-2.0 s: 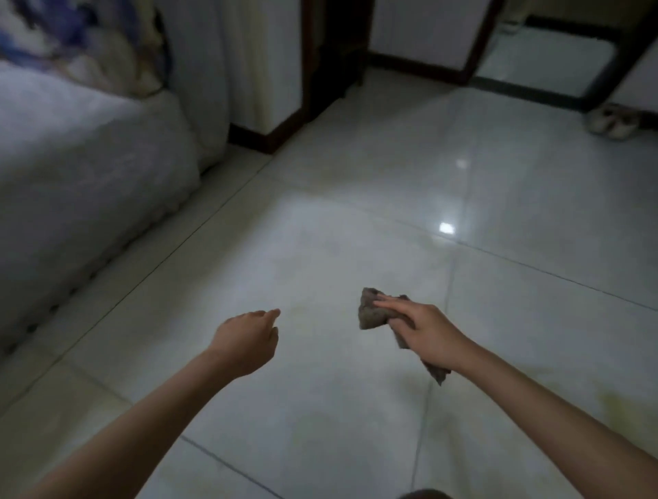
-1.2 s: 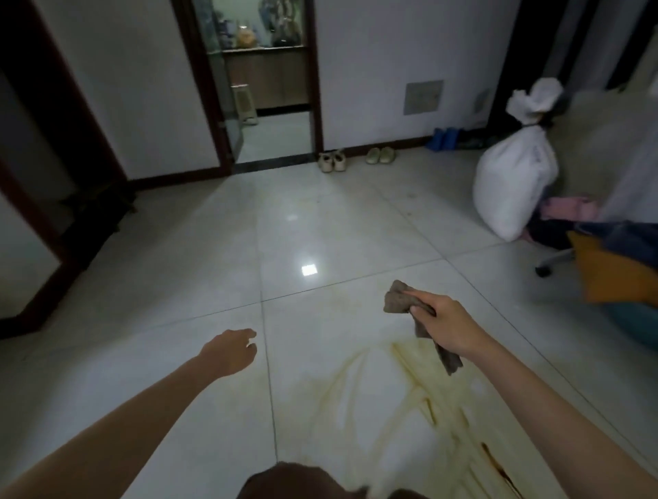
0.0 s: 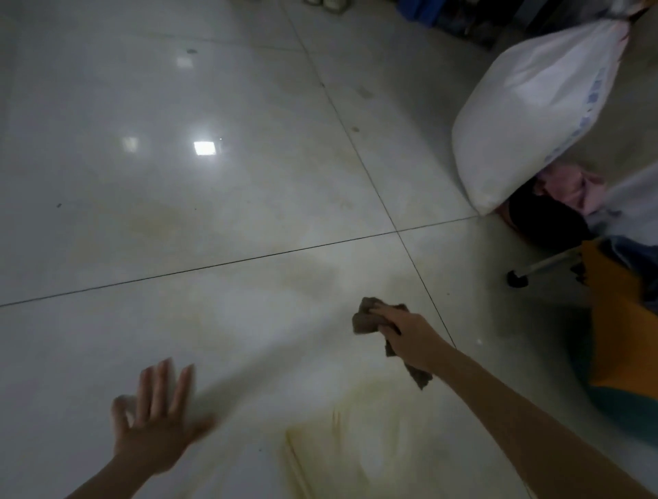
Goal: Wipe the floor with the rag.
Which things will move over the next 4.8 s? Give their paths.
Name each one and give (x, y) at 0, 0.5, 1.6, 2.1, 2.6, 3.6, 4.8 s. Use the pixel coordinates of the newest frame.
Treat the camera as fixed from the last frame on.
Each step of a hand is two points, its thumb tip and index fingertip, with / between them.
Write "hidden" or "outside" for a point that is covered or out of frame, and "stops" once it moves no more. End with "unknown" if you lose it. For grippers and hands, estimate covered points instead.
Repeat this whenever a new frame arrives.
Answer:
brown cleaning rag: (389, 331) (396, 254) (237, 330) (147, 316) (34, 306) (152, 295) (287, 331)
left hand: (216, 404)/(180, 368) (211, 404)/(175, 385) (173, 388)/(180, 366) (19, 457)/outside outside outside (50, 477)/(28, 441)
right hand: (381, 321)/(369, 308) (376, 256)/(384, 240) (242, 351)/(226, 337) (137, 344)/(141, 314) (19, 328)/(15, 296) (116, 319)/(144, 284) (278, 353)/(282, 333)

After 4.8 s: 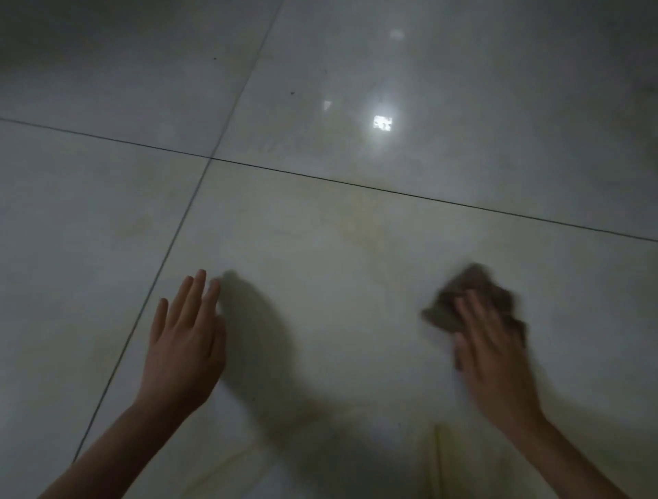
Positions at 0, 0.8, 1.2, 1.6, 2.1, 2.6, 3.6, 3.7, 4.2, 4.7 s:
brown cleaning rag: (477, 307) outside (460, 296) (632, 262) outside outside (524, 441) outside (529, 470) outside
left hand: (221, 318)/(215, 278) (342, 304)/(332, 271) (424, 289)/(411, 245) (443, 297)/(408, 286) (421, 315)/(403, 273) (439, 338)/(411, 294) (400, 443)/(377, 376) (393, 444)/(380, 375) (412, 430)/(408, 378) outside/(582, 494)
right hand: (460, 326)/(463, 307) (640, 356)/(651, 338) (459, 323)/(446, 296) (599, 252)/(624, 236) outside (656, 342)/outside (518, 479)/(503, 432) (656, 493)/(650, 452) (536, 456)/(510, 438) outside

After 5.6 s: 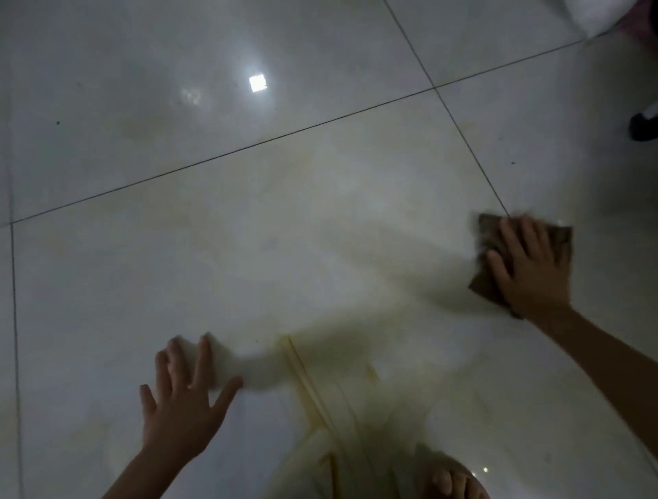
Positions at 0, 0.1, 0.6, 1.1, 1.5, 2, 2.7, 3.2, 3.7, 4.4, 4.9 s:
brown cleaning rag: (521, 261) (516, 265) (308, 222) (266, 308) (250, 258) (116, 424) (65, 387) (118, 487) outside (361, 384) (504, 343)
left hand: (239, 370)/(191, 333) (240, 378)/(191, 335) (243, 378)/(199, 338) (238, 376)/(190, 331) outside/(65, 462) outside outside outside outside/(63, 463) outside/(174, 453) (253, 485)/(231, 425)
right hand: (491, 256)/(502, 230) (474, 253)/(497, 229) (282, 235)/(273, 211) (239, 328)/(232, 295) (224, 264)/(225, 231) (118, 443)/(77, 442) (45, 411)/(27, 390) outside outside (330, 393)/(355, 357) (486, 351)/(489, 313)

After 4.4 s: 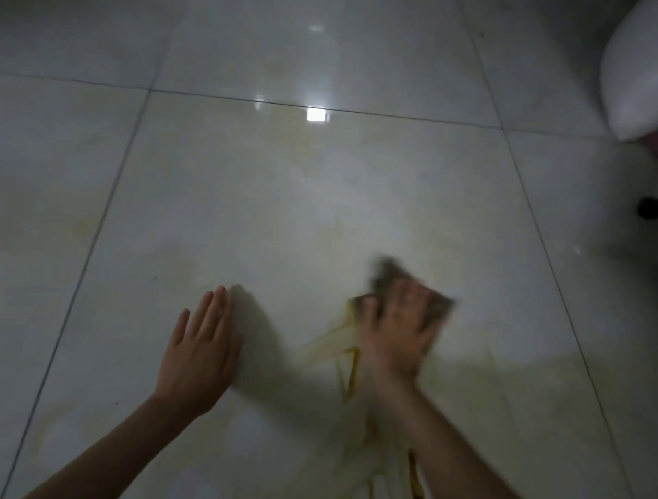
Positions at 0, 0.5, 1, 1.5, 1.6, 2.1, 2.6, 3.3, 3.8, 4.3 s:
brown cleaning rag: (401, 301) (519, 318) (375, 350) (394, 360) (405, 373) (544, 446) (570, 383) (449, 299) (502, 223) (428, 265)
left hand: (242, 330)/(227, 300) (300, 336)/(281, 297) (284, 326)/(279, 303) (341, 334)/(320, 295) (375, 347)/(358, 299) (399, 354)/(372, 324) (395, 351)/(370, 326) (363, 322)/(344, 293) (340, 327)/(295, 293) (341, 321)/(297, 280)
right hand: (373, 300)/(401, 281) (505, 316)/(509, 296) (376, 367)/(369, 335) (377, 372)/(381, 339) (403, 389)/(396, 356) (536, 456)/(533, 417) (557, 382)/(567, 356) (425, 297)/(441, 276) (485, 224)/(499, 206) (425, 280)/(420, 258)

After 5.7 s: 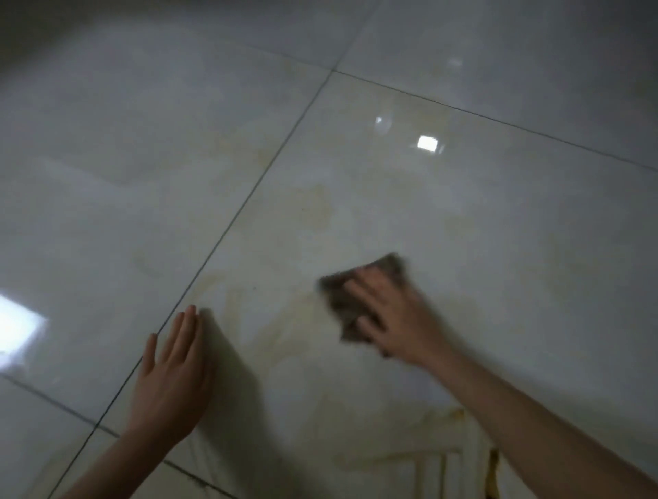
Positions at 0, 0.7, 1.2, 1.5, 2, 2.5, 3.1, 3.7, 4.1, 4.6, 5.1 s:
brown cleaning rag: (365, 300) (291, 243) (194, 320) (203, 310) (217, 276) (259, 325) (204, 389) (217, 330) (334, 203) (201, 373) (178, 417)
left hand: (210, 357)/(195, 310) (118, 428)/(95, 387) (121, 421)/(100, 387) (116, 422)/(101, 386) (68, 431)/(70, 382) (59, 465)/(81, 402) (99, 433)/(113, 427) (119, 400)/(118, 393) (132, 396)/(141, 365) (124, 405)/(145, 360) (103, 422)/(118, 363)
right hand: (365, 318)/(359, 286) (276, 251)/(282, 221) (205, 334)/(184, 311) (179, 321)/(182, 286) (206, 295)/(202, 263) (260, 337)/(248, 309) (226, 399)/(191, 381) (215, 350)/(202, 320) (327, 193)/(322, 176) (224, 384)/(186, 377) (186, 443)/(169, 414)

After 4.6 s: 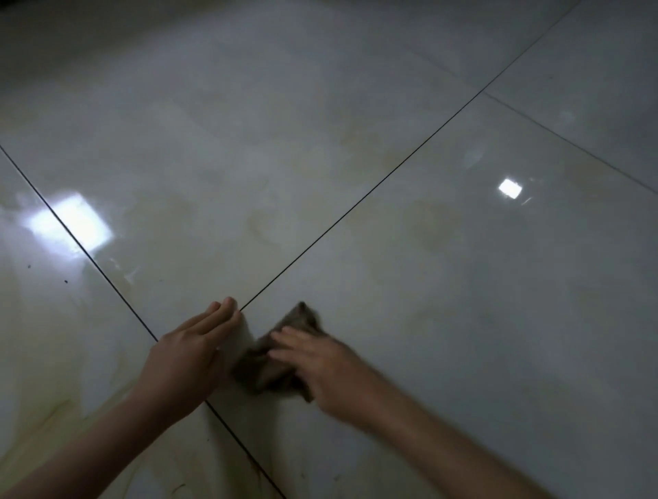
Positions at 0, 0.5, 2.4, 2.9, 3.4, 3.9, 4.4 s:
brown cleaning rag: (283, 353) (250, 387) outside (365, 498) outside outside outside
left hand: (211, 356)/(236, 319) (189, 365)/(216, 313) (305, 387)/(334, 366) (296, 442)/(335, 404) outside/(389, 468) outside/(389, 461) outside/(377, 460)
right hand: (301, 373)/(269, 351) (252, 417)/(242, 380) outside/(404, 489) outside/(371, 463) outside outside outside

